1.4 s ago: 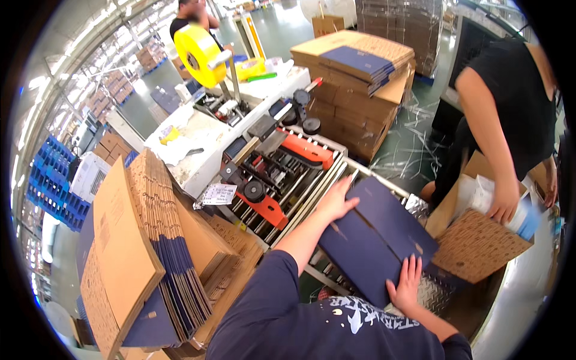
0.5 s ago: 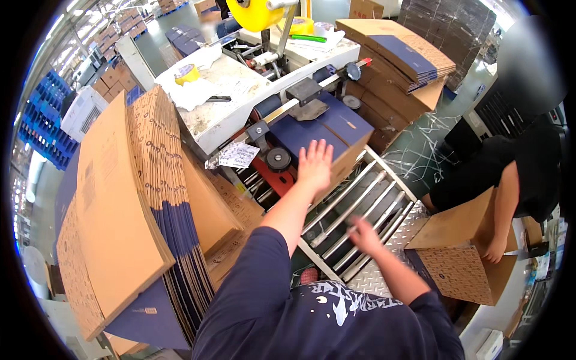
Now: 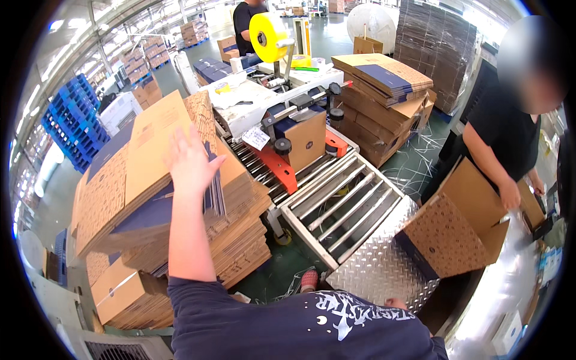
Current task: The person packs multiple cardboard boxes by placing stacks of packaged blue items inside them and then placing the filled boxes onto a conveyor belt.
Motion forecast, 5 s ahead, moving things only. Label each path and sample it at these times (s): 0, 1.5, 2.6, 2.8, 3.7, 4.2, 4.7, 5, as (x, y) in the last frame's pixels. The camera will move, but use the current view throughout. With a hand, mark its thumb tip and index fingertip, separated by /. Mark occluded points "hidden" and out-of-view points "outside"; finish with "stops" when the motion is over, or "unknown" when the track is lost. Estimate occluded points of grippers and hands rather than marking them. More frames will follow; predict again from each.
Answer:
navy and brown cardboard box: (135, 171) (415, 250) (383, 254) (409, 265) (394, 274) (395, 276) (363, 261) (398, 263)
left hand: (212, 153)/(193, 133) (404, 175)/(404, 146) (349, 228)/(357, 207) (351, 244)/(353, 243) (369, 268)/(383, 258) (361, 249)/(366, 228) (348, 257)/(353, 230) (410, 316)/(411, 309)
right hand: (384, 303)/(385, 302) (449, 278)/(448, 269) (420, 273)/(432, 253) (469, 286)/(470, 282) (402, 335)/(427, 331) (425, 331)/(433, 319) (505, 319)/(513, 316) (488, 328)/(487, 327)

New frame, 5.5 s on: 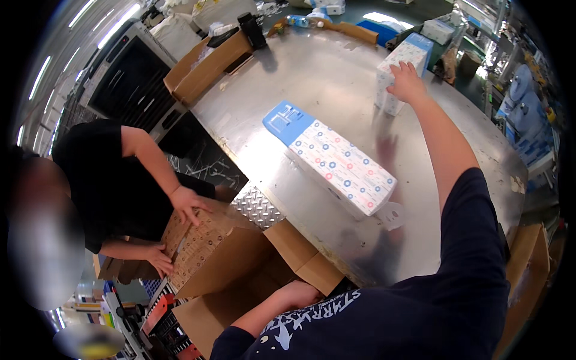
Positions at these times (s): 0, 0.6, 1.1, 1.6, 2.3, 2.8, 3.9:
navy and brown cardboard box: (256, 283) (254, 286) (248, 283) (248, 283) (248, 283) (248, 283) (258, 305)
blue and white tissue pack: (329, 158) (329, 158) (329, 158) (318, 185) (266, 212) (79, 269) (256, 283)
blue and white tissue pack: (402, 72) (360, 138) (369, 166) (365, 176) (354, 191) (169, 302) (276, 304)
blue and white tissue pack: (438, 31) (438, 31) (438, 31) (406, 151) (423, 197) (300, 336) (296, 300)
left hand: (321, 299)/(325, 293) (314, 296)/(316, 291) (309, 273)/(312, 241) (324, 211)/(306, 181) (300, 274)/(303, 238) (132, 340)/(120, 312) (286, 274)/(272, 260)
right hand: (394, 86)/(394, 68) (402, 181)/(405, 183) (378, 106)/(373, 110) (454, 185)/(454, 193) (415, 253)/(406, 218) outside/(291, 341) (454, 209)/(454, 207)

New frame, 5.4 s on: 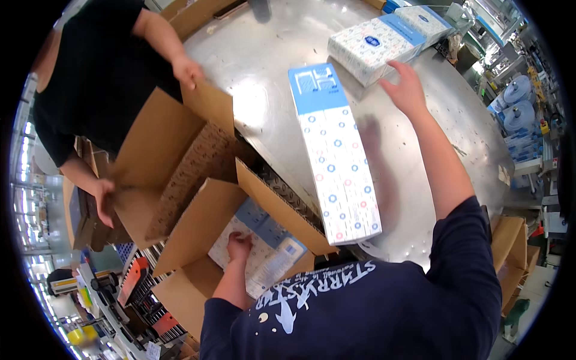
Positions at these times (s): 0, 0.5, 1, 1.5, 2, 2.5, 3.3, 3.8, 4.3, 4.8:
navy and brown cardboard box: (239, 247) (239, 247) (239, 247) (239, 247) (239, 247) (239, 247) (239, 247) (239, 247) (224, 301) (231, 279)
blue and white tissue pack: (335, 153) (335, 153) (306, 142) (299, 132) (312, 134) (298, 154) hidden (209, 273) (204, 281) hidden
blue and white tissue pack: (375, 47) (376, 87) (360, 115) (340, 114) (356, 130) (350, 149) (183, 346) (241, 277) (227, 297) hidden
blue and white tissue pack: (423, 22) (423, 22) (423, 22) (391, 54) (393, 101) (411, 162) outside (250, 316) (250, 315) hidden
left hand: (250, 235)/(241, 234) (258, 184)/(247, 161) (315, 172)/(292, 125) (331, 133)/(313, 90) (341, 147)/(340, 109) (299, 145)/(283, 124) unknown
right hand: (382, 80)/(390, 62) (386, 141)/(380, 124) (394, 112)/(380, 95) (373, 60)/(383, 50) (416, 104)/(407, 98) (393, 130)/(377, 124) (324, 340)/(297, 320) (287, 300)/(274, 284) (268, 276)/(253, 262) (221, 238)/(207, 233)

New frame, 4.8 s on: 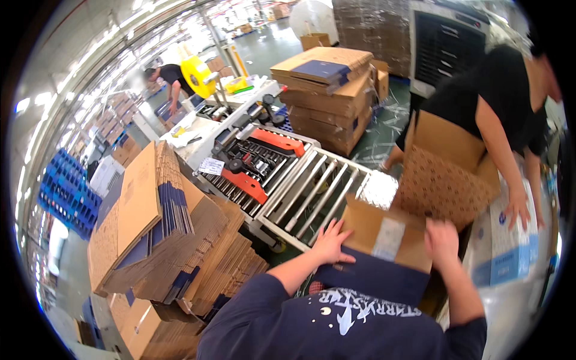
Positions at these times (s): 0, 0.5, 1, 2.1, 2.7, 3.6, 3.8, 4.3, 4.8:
navy and brown cardboard box: (378, 254) (349, 203) (275, 150) (238, 156) (238, 156) hidden hidden hidden hidden
navy and brown cardboard box: (124, 216) (124, 216) (124, 216) (124, 216) (135, 209) (135, 216) (246, 189) (327, 234) (356, 217)
left hand: (353, 260)/(351, 230) (330, 173)/(330, 162) (282, 155)/(275, 141) (224, 233)/(219, 218) (171, 225)/(156, 215) (155, 218)/(139, 226) (388, 346)/(379, 339) (361, 159)/(357, 138) (328, 155)/(320, 128)
right hand: (427, 237)/(429, 225) (359, 241)/(373, 220) (282, 171)/(291, 154) unknown

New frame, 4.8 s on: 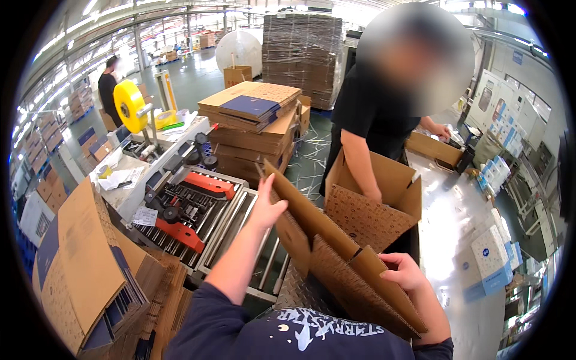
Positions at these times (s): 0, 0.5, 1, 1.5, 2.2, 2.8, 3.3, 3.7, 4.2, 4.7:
navy and brown cardboard box: (337, 261) (357, 263) (362, 264) (369, 257) (372, 275) (348, 267) (345, 277) (409, 259) stops
blue and white tissue pack: hidden hidden hidden hidden (497, 250) (497, 250) (497, 250) (482, 260) (459, 257) (446, 260)
blue and white tissue pack: hidden hidden hidden hidden (521, 245) (521, 245) (521, 245) (521, 245) (521, 245) (500, 246)
left hand: (289, 203)/(276, 174) (332, 297)/(340, 275) (317, 268)/(309, 233) (269, 275)/(268, 276) (287, 273)/(292, 246) (267, 256)/(263, 257) (283, 303)/(278, 275) (404, 272)/(407, 257) (423, 281)/(420, 266) (415, 286)/(411, 276)
right hand: (382, 279)/(373, 262) (363, 270)/(366, 251) (388, 236)/(394, 219) (424, 266)/(422, 260) (415, 295)/(420, 278) (373, 295)/(386, 279) (449, 253)/(456, 243) (444, 285)/(449, 272) (478, 261)/(483, 254) (497, 265)/(506, 259)

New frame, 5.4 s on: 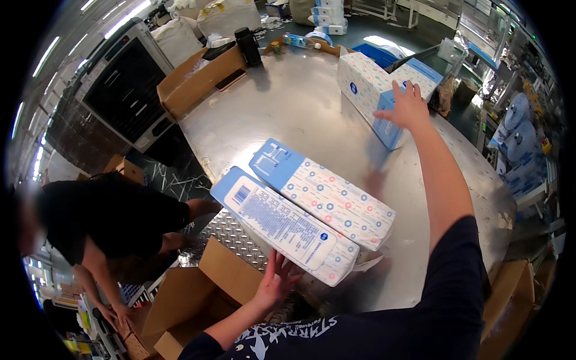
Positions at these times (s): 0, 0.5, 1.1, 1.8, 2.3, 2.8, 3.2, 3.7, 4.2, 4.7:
navy and brown cardboard box: (203, 301) (203, 301) (203, 301) (203, 301) (203, 301) (263, 312) (257, 295) (294, 326) stops
blue and white tissue pack: (284, 225) (272, 235) (260, 233) (135, 328) (247, 292) stops
blue and white tissue pack: (324, 193) (321, 218) (334, 229) (182, 358) (225, 323) (269, 310) (266, 305) (278, 315) stops
blue and white tissue pack: (373, 97) (348, 196) (404, 263) outside (241, 344) (296, 324) (300, 325) (307, 325) stops
blue and white tissue pack: (416, 79) (416, 79) (416, 79) (416, 79) (416, 79) (416, 79) (416, 79) (416, 79) (344, 196) (294, 192)
bunch of clear plastic handles: hidden hidden hidden hidden hidden hidden hidden hidden (501, 331) (454, 312)
left hand: (279, 275)/(275, 246) (282, 250)/(262, 224) (277, 306)/(282, 264) (129, 349)/(130, 323) (229, 350)/(218, 326) (285, 337)/(274, 319) (304, 308)/(307, 294) (282, 276)/(278, 276) (275, 207)/(272, 208) (208, 176)/(202, 182)
right hand: (386, 118)/(396, 85) (385, 231)/(380, 192) (408, 285)/(395, 242) outside (333, 336)/(334, 314) (496, 312)/(494, 312) (458, 330)/(458, 329) (448, 341)/(452, 338) (493, 336)/(502, 323) (470, 307)/(471, 302)

